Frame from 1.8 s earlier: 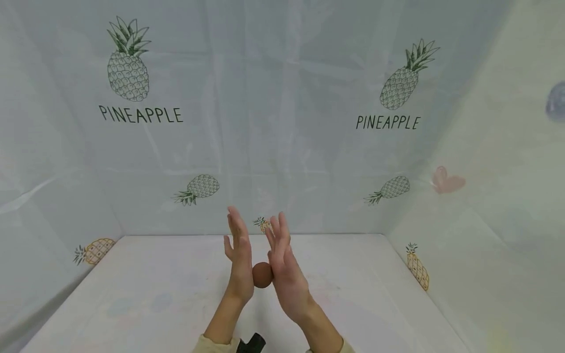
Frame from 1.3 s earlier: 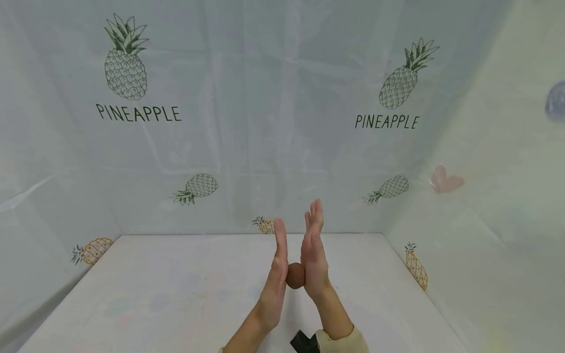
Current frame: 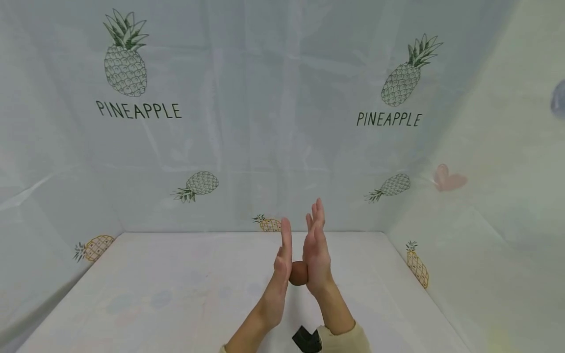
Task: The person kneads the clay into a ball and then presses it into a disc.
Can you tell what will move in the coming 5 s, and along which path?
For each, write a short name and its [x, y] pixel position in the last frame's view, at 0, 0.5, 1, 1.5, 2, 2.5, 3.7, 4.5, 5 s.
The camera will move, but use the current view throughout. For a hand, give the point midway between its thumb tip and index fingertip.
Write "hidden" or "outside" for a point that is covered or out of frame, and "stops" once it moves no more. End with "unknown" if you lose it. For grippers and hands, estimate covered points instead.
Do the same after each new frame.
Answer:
brown clay ball: [298, 273] [261, 275] [274, 272] [294, 273] [260, 276] [283, 273] [286, 273] [253, 275] [292, 269]
left hand: [282, 239] [239, 224] [255, 230] [278, 239] [236, 222] [268, 234] [272, 236] [231, 218] [277, 237]
right hand: [319, 213] [274, 230] [299, 222] [310, 215] [271, 231] [303, 221] [308, 220] [268, 235] [314, 216]

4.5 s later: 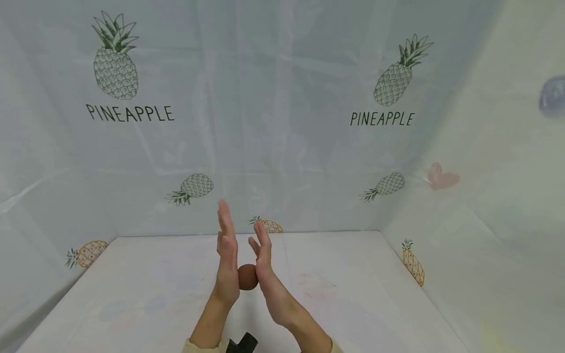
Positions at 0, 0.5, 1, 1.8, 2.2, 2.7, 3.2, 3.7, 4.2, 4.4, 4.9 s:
brown clay ball: [248, 277] [288, 271] [252, 273] [293, 269] [256, 272] [288, 270] [272, 271] [272, 271] [278, 272] [261, 274] [282, 273]
left hand: [225, 220] [272, 239] [232, 225] [276, 243] [236, 226] [271, 240] [253, 232] [254, 233] [257, 235] [239, 228] [265, 237]
right hand: [263, 237] [309, 217] [272, 230] [313, 215] [273, 230] [310, 216] [283, 223] [290, 223] [289, 223] [273, 230] [299, 220]

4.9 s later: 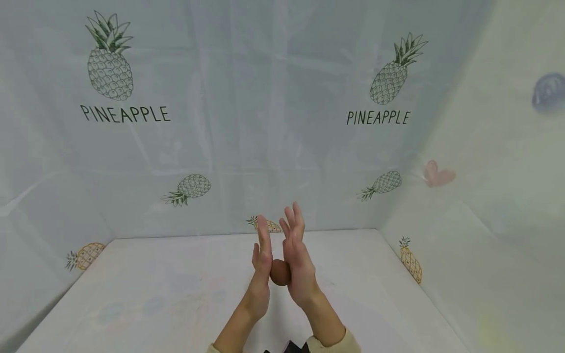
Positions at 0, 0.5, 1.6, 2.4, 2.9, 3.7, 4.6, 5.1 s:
brown clay ball: [280, 273] [263, 272] [272, 271] [275, 274] [272, 276] [279, 274] [258, 276] [289, 276]
left hand: [263, 237] [243, 227] [255, 232] [259, 236] [252, 236] [264, 237] [237, 227] [273, 242]
right hand: [296, 219] [277, 225] [285, 222] [294, 222] [282, 227] [298, 219] [274, 228] [305, 216]

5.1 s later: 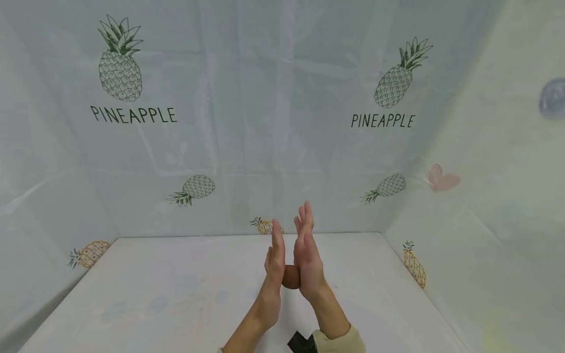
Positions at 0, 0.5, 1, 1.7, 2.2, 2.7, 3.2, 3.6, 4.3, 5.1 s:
brown clay ball: [291, 277] [261, 280] [276, 278] [275, 279] [267, 279] [290, 278] [264, 279] [268, 276] [275, 282] [271, 281]
left hand: [276, 243] [242, 230] [259, 235] [259, 234] [248, 230] [273, 242] [244, 229] [249, 232] [253, 237] [254, 234]
right hand: [308, 217] [273, 232] [297, 224] [285, 226] [282, 228] [309, 220] [277, 230] [293, 224] [288, 227] [285, 228]

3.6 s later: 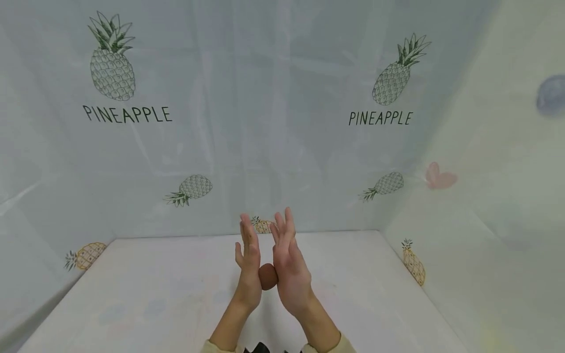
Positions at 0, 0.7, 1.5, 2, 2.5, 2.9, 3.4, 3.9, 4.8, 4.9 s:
brown clay ball: [267, 277] [275, 283] [271, 282] [280, 280] [260, 283] [253, 281] [275, 281] [261, 283] [272, 282] [278, 283]
left hand: [248, 233] [252, 239] [253, 235] [265, 241] [240, 231] [227, 229] [258, 238] [236, 231] [256, 235] [262, 238]
right hand: [292, 225] [287, 227] [284, 228] [296, 221] [271, 231] [272, 231] [290, 223] [267, 233] [283, 224] [289, 222]

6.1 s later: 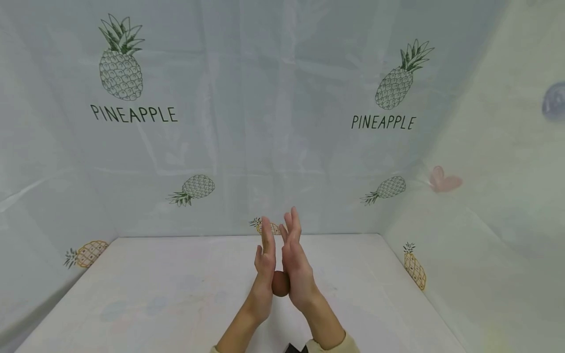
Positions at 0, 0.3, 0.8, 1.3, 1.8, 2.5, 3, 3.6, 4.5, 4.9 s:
brown clay ball: [281, 283] [284, 283] [262, 288] [282, 283] [262, 285] [285, 283] [261, 286] [282, 284] [259, 283] [285, 282]
left hand: [265, 238] [270, 240] [242, 231] [267, 238] [243, 228] [269, 239] [240, 228] [266, 237] [234, 227] [268, 238]
right hand: [296, 222] [296, 221] [272, 235] [300, 221] [271, 232] [300, 219] [270, 232] [297, 221] [278, 228] [311, 218]

